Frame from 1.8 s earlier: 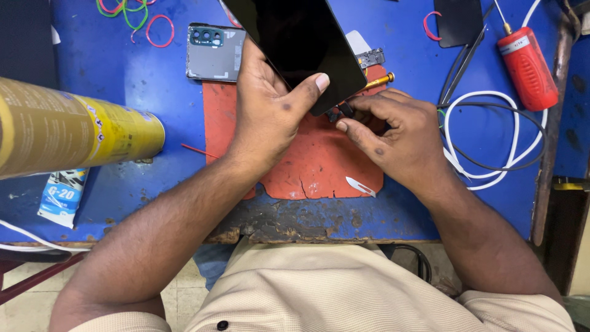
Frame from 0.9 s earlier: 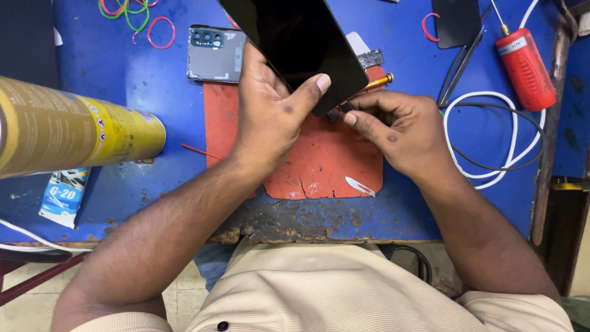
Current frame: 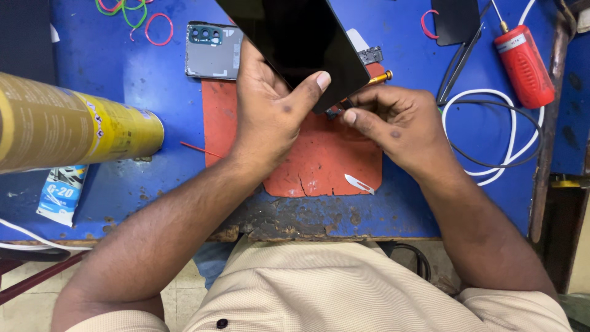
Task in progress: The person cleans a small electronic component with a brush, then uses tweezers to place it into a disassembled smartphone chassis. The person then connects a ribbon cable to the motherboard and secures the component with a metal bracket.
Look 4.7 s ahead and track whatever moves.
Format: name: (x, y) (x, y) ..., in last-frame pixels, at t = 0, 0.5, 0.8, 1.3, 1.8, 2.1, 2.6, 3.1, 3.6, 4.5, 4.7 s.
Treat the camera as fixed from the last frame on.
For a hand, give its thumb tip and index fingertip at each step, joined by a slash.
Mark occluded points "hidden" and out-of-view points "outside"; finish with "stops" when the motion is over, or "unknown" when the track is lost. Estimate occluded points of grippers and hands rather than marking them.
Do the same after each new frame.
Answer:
opened smartphone chassis: (297, 40) (289, 38) (289, 35) (293, 36) (295, 36) (296, 34) (296, 36) (298, 38) (278, 27) (293, 32) (293, 33)
left hand: (323, 76)/(291, 32) (319, 74)/(288, 31) (322, 77)/(290, 33) (325, 79)/(293, 33) (327, 80)/(295, 27) (327, 82)/(295, 29) (327, 85)/(293, 28) (328, 84)/(298, 35) (312, 66)/(278, 20) (324, 80)/(290, 25) (325, 82)/(285, 21)
right hand: (351, 114)/(343, 103) (351, 114)/(347, 96) (350, 115)/(345, 98) (346, 113)/(346, 102) (342, 114)/(352, 102) (344, 112)/(352, 98) (345, 112)/(355, 105) (347, 113)/(358, 109) (357, 106)/(347, 87) (352, 109)/(384, 90) (352, 112)/(388, 96)

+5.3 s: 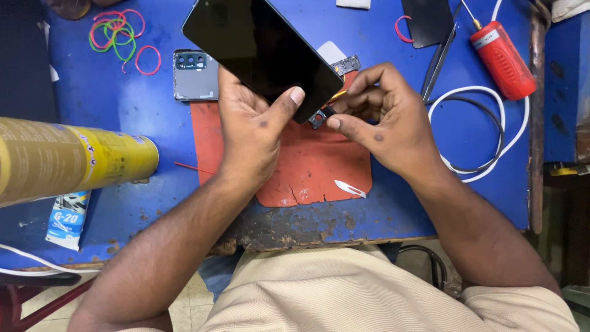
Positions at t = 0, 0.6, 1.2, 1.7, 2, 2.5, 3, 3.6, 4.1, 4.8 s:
opened smartphone chassis: (263, 50) (264, 52) (270, 54) (279, 87) (282, 91) (286, 94) (295, 100) stops
black charging cable: (490, 113) (490, 112) (488, 113) (494, 96) (494, 97) (498, 98) (500, 95) (498, 95) stops
left hand: (300, 91)/(264, 47) (305, 95)/(263, 43) (308, 100)/(268, 47) (320, 126)/(280, 38) (317, 131)/(290, 44) (319, 139)/(298, 50) (333, 143)/(305, 60) (337, 139)/(310, 59) (335, 134)/(308, 62) (337, 132)/(307, 59)
right hand: (333, 119)/(355, 92) (332, 120)/(331, 109) (338, 112)/(340, 84) (354, 109)/(359, 99) (355, 108)/(363, 88) (344, 105)/(363, 91) (341, 112)/(356, 93) (339, 112)/(355, 90) (343, 112)/(354, 94) (344, 108)/(360, 97)

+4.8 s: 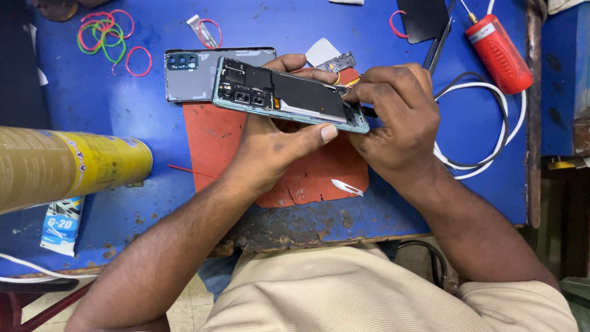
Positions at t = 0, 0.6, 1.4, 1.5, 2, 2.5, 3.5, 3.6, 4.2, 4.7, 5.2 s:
opened smartphone chassis: (289, 95) (289, 96) (290, 97) (290, 97) (291, 96) (284, 82) (261, 58) (264, 60) (257, 57) (254, 57) (260, 64)
black charging cable: (490, 91) (491, 91) (489, 92) (489, 92) (488, 93) (477, 91) (482, 93) (480, 93) (476, 89) stops
left hand: (332, 131)/(300, 57) (330, 132)/(301, 59) (332, 133)/(303, 60) (332, 133)/(304, 61) (330, 128)/(302, 63) (321, 105)/(289, 60) (292, 86)/(288, 66) (294, 87)/(291, 69) (285, 80)/(281, 60) (279, 76)/(275, 57) (291, 90)/(282, 70)
right hand: (339, 106)/(354, 95) (339, 110)/(351, 96) (336, 107)/(351, 93) (338, 107)/(349, 91) (336, 109)/(349, 93) (343, 104)/(343, 89) (332, 102)/(348, 84) (333, 104)/(346, 87) (346, 98)/(357, 86) (342, 102)/(359, 103) (339, 101)/(357, 105)

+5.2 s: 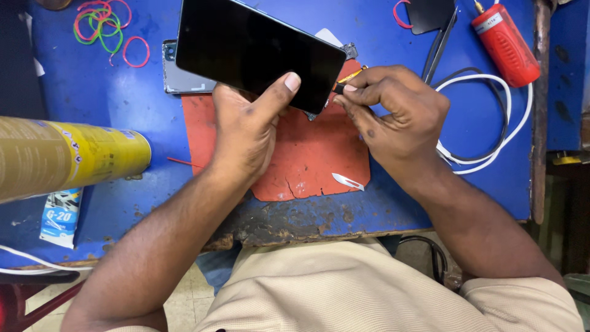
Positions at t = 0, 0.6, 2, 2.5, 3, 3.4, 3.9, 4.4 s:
opened smartphone chassis: (260, 53) (257, 48) (276, 56) (277, 56) (280, 58) (285, 57) (269, 68) (275, 74)
black charging cable: (485, 77) (480, 77) (486, 73) (486, 73) (485, 75) (484, 71) (479, 114) (492, 128)
left hand: (292, 80)/(282, 60) (292, 79)/(283, 54) (309, 95)/(299, 77) (309, 97)/(300, 74) (310, 99)/(304, 81) (306, 79)/(292, 51) (306, 112)/(276, 17) (318, 123)/(292, 28)
right hand: (340, 92)/(359, 96) (339, 97)/(358, 90) (355, 84)/(356, 62) (353, 86)/(355, 63) (349, 91)/(353, 66) (350, 87)/(363, 71) (330, 122)/(340, 107) (362, 88)/(367, 81)

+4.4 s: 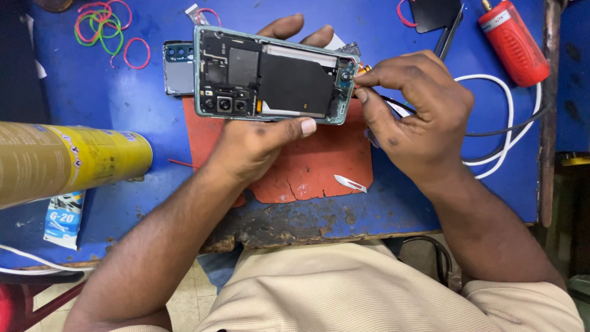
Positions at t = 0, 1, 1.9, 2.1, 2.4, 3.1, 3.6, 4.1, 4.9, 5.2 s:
opened smartphone chassis: (275, 77) (279, 81) (282, 75) (279, 73) (281, 89) (283, 90) (283, 88) (282, 59) stops
black charging cable: (498, 132) (492, 143) (496, 139) (493, 139) (493, 145) (498, 146) (495, 149) (478, 144) (469, 144) (471, 143)
left hand: (318, 127)/(293, 29) (323, 133)/(300, 45) (329, 120)/(299, 49) (330, 121)/(301, 47) (333, 146)/(303, 58) (337, 149)/(303, 65) (336, 138)/(307, 62) (320, 85)/(300, 56) stops
right hand: (364, 90)/(369, 83) (364, 83)/(357, 74) (327, 139)/(343, 86) (327, 140)/(344, 83) (320, 146)/(365, 82) (327, 138)/(357, 85) (330, 138)/(357, 90) (343, 106)/(347, 81) stops

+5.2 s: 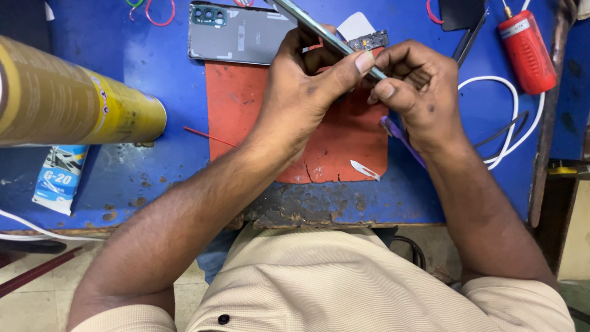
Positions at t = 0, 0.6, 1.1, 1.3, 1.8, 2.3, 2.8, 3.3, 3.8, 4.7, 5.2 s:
opened smartphone chassis: (324, 34) (323, 36) (324, 36) (323, 34) (320, 19) (313, 23) (308, 19) (336, 42) stops
black charging cable: (500, 134) (502, 134) (502, 133) (501, 134) (500, 123) (522, 127) (541, 114) (536, 107) stops
left hand: (361, 60)/(336, 33) (360, 61)/(333, 31) (359, 60)/(333, 32) (362, 57)/(335, 33) (342, 22)/(326, 28) (337, 30)/(315, 18) (277, 0)/(341, 14) (315, 24)/(362, 50) (322, 34)/(359, 59) (324, 41)/(358, 62) (326, 39)/(362, 62)
right hand: (379, 84)/(377, 68) (376, 85)/(375, 69) (376, 85)/(375, 67) (377, 84)/(375, 71) (368, 79)/(384, 64) (371, 83)/(390, 84) (401, 62)/(408, 53) (368, 87)/(386, 72) (358, 92)/(373, 85) (368, 90)/(383, 75) (368, 88)/(379, 73)

